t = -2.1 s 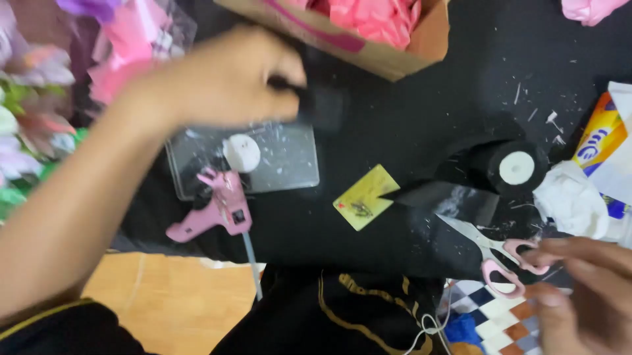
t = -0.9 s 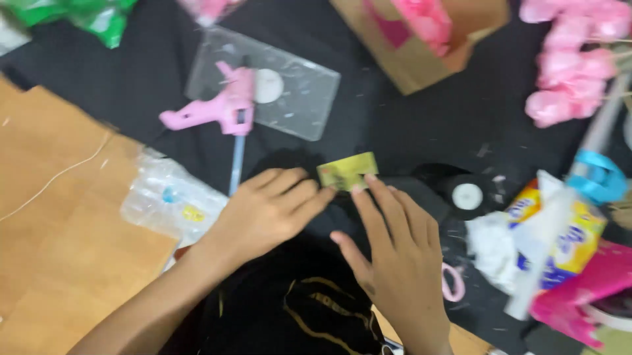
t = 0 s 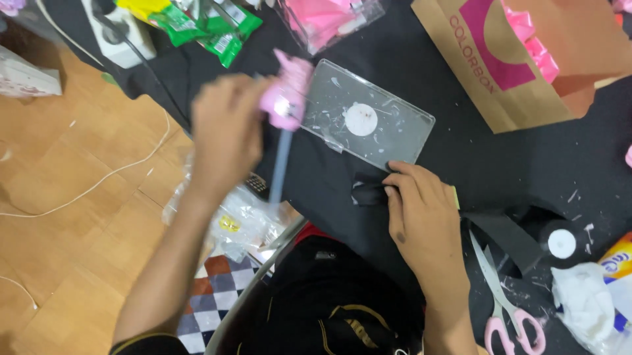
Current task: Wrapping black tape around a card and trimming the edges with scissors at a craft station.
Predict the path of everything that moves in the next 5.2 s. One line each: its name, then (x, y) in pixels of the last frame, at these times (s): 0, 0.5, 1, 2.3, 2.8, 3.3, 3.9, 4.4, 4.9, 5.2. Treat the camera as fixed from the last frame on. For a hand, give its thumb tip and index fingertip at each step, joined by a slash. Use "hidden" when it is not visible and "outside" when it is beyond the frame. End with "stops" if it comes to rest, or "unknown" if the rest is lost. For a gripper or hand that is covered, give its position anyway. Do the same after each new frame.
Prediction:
stack of cut black ribbon pieces: (373, 192) (415, 175) (435, 159) (439, 152) stops
pink hot glue gun: (283, 96) (262, 95) stops
gold plastic card: (452, 197) (452, 197) (452, 197) (461, 222) (495, 252) outside outside (566, 190) (521, 320) (493, 341)
pink-handled scissors: (504, 304) (504, 304) (504, 304) (504, 304) (504, 304) (504, 304) (504, 304) outside outside outside
left hand: (257, 112)/(273, 83) (392, 171)/(399, 116) (411, 151)/(418, 146) (446, 233)/(452, 225) (479, 261)/(479, 257) outside outside/(543, 350) (560, 202)/(569, 183) (512, 320)/(509, 311) (485, 342)/(488, 337)
right hand: (393, 190)/(386, 187) (445, 177)/(437, 171) (448, 172)/(462, 156) (582, 281)/(596, 273) outside outside outside/(570, 343) (518, 324)/(534, 312) (611, 316)/(554, 253) (499, 280)/(509, 247)

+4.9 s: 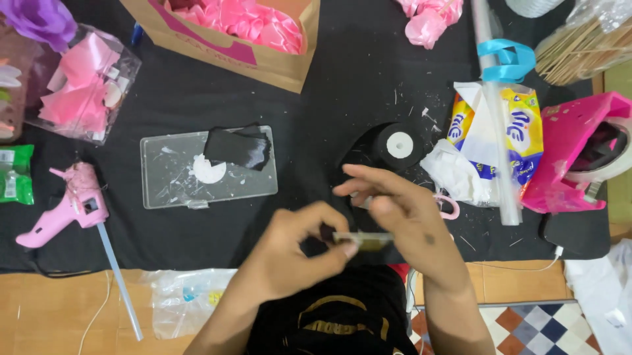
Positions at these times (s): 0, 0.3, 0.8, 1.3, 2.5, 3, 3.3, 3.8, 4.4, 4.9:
gold plastic card: (361, 240) (362, 269) (359, 278) (349, 274) (362, 206) (218, 145) (261, 167) (360, 246) (365, 216) (370, 207)
left hand: (350, 246)/(341, 241) (352, 276)/(350, 271) (348, 288)/(344, 284) (339, 284)/(338, 274) (356, 202)/(362, 195) (219, 157)/(217, 134) (254, 179)/(256, 171) (331, 232)/(367, 257) (340, 210)/(343, 166) (349, 200)/(363, 188)
right hand: (373, 201)/(345, 171) (326, 220)/(330, 185) (371, 257)/(353, 191) (358, 243)/(336, 224) (355, 214)/(357, 225) (319, 233)/(319, 227) (327, 230)/(317, 194) (401, 210)/(365, 202) (370, 210)/(349, 211) (377, 198)/(368, 204)

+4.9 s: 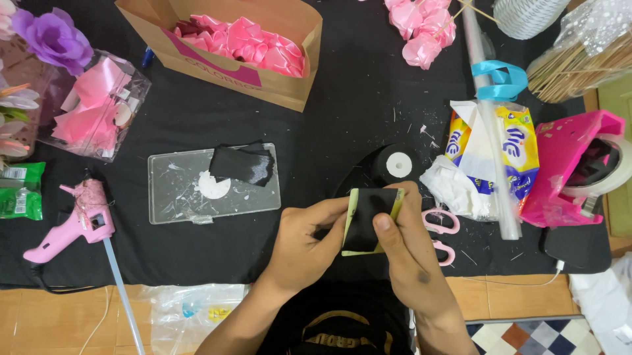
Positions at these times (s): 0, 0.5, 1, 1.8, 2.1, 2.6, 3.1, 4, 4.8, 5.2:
gold plastic card: (372, 221) (363, 198) (401, 186) (390, 260) (356, 271) (356, 261) (359, 240) (350, 270) (344, 253) (345, 246)
left hand: (352, 214)/(365, 203) (353, 219)/(341, 240) (364, 232)/(360, 224) (405, 348)/(372, 287) (329, 285)/(332, 292) (331, 270)/(340, 266) (355, 257)/(359, 254) (328, 276)/(336, 267) (328, 258)/(329, 223) (328, 252)/(326, 215)
right hand: (379, 213)/(370, 218) (370, 198)/(360, 204) (407, 194)/(414, 202) (401, 288)/(407, 279) (339, 285)/(355, 291) (359, 274)/(356, 263) (351, 261)/(364, 273) (389, 218)/(369, 188) (357, 225)/(371, 172) (361, 218)/(377, 172)

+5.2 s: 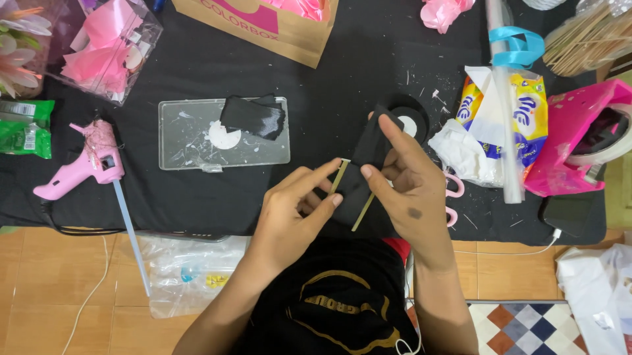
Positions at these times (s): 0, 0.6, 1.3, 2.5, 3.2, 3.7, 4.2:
gold plastic card: (353, 194) (350, 179) (340, 176) (358, 158) (358, 176) (355, 161) (353, 171)
left hand: (335, 199)/(335, 163) (361, 186)/(358, 167) (349, 179)/(326, 141) (358, 173)/(339, 139) (367, 185)/(341, 151) (361, 170)/(351, 141) (344, 180)/(344, 153)
right hand: (369, 169)/(389, 121) (383, 154)/(396, 116) (360, 183)/(357, 166) (396, 161)/(396, 133) (369, 163)/(375, 142) (391, 179)/(390, 145) (386, 170)/(410, 140)

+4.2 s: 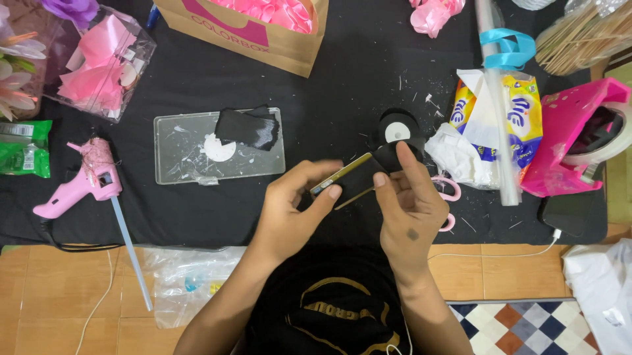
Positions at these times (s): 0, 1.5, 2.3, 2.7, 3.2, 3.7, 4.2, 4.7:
gold plastic card: (348, 180) (349, 175) (345, 204) (333, 191) (325, 170) (325, 188) (318, 190) (320, 179)
left hand: (339, 190)/(338, 163) (358, 209)/(305, 157) (292, 222)/(344, 222) (294, 215)/(314, 183) (332, 198)/(280, 156) (298, 210)/(317, 172) (278, 210)/(327, 206) (295, 187)/(307, 181)
right hand: (381, 177)/(403, 148) (361, 194)/(372, 222) (349, 209)/(354, 199) (340, 202)/(348, 203) (332, 188)/(343, 198) (328, 203)/(338, 202) (334, 193)/(349, 168) (336, 191)/(342, 179)

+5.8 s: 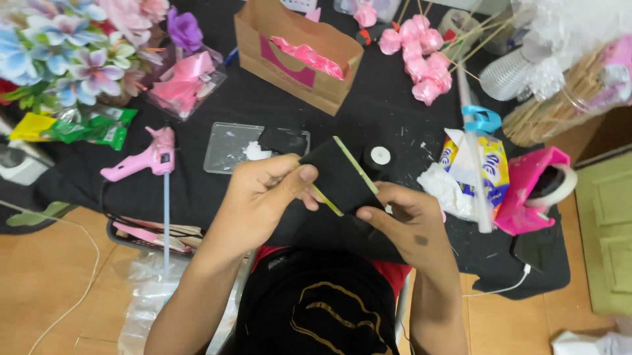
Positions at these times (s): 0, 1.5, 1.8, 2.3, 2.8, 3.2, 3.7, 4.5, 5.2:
gold plastic card: (339, 177) (329, 172) (332, 174) (329, 173) (349, 191) (354, 182) (329, 163) (307, 163) (334, 55)
left hand: (312, 165)/(319, 189) (313, 177)/(319, 176) (323, 181)/(323, 182) (315, 175)/(319, 183) (328, 187)/(330, 179) (339, 186)/(338, 183) (308, 166)/(309, 165) (302, 180)/(320, 185) (337, 73)/(341, 70)
right hand: (352, 214)/(362, 215) (335, 194)/(337, 203) (336, 191)/(338, 198) (341, 203)/(343, 210) (344, 213)/(349, 200) (355, 199)/(362, 179) (336, 189)/(342, 175) (320, 186)/(323, 193) (381, 167)/(406, 154)

